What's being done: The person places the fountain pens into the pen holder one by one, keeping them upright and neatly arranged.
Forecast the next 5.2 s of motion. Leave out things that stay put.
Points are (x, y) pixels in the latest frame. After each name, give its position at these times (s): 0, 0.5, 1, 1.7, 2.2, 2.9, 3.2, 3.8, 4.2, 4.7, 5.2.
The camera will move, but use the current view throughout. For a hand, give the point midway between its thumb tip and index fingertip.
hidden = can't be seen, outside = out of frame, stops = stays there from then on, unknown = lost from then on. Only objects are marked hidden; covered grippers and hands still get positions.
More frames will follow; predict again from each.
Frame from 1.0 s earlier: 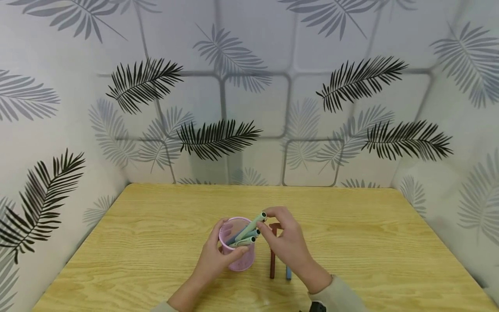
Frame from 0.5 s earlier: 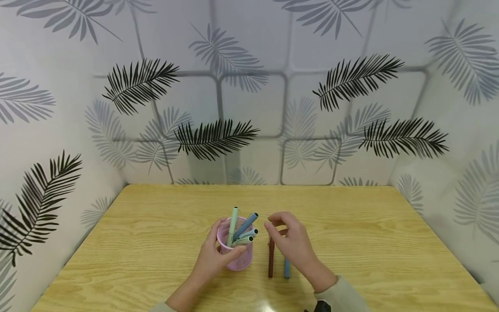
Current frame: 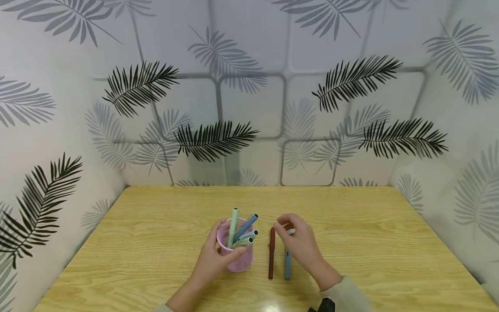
blue fountain pen: (288, 257) (288, 257) (288, 257) (288, 253) (293, 254) (293, 249) (290, 245) (279, 224) (271, 211) (259, 219) (243, 233)
right hand: (275, 218) (280, 222) (284, 229) (284, 236) (286, 236) (285, 227) (282, 225) (278, 209) (274, 201) (265, 207) (260, 212)

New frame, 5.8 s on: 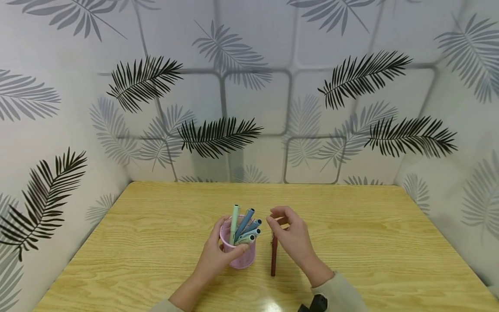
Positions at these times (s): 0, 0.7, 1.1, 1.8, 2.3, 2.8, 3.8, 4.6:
dark red fountain pen: (274, 250) (274, 250) (274, 250) (274, 250) (278, 252) (280, 255) (283, 245) (281, 230)
right hand: (268, 210) (274, 217) (276, 220) (273, 227) (272, 230) (274, 230) (278, 218) (282, 206)

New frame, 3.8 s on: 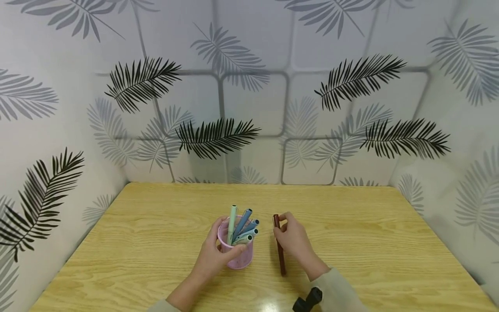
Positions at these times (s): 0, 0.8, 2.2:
dark red fountain pen: (280, 245) (278, 230) (247, 224)
right hand: (276, 218) (279, 206) (258, 208)

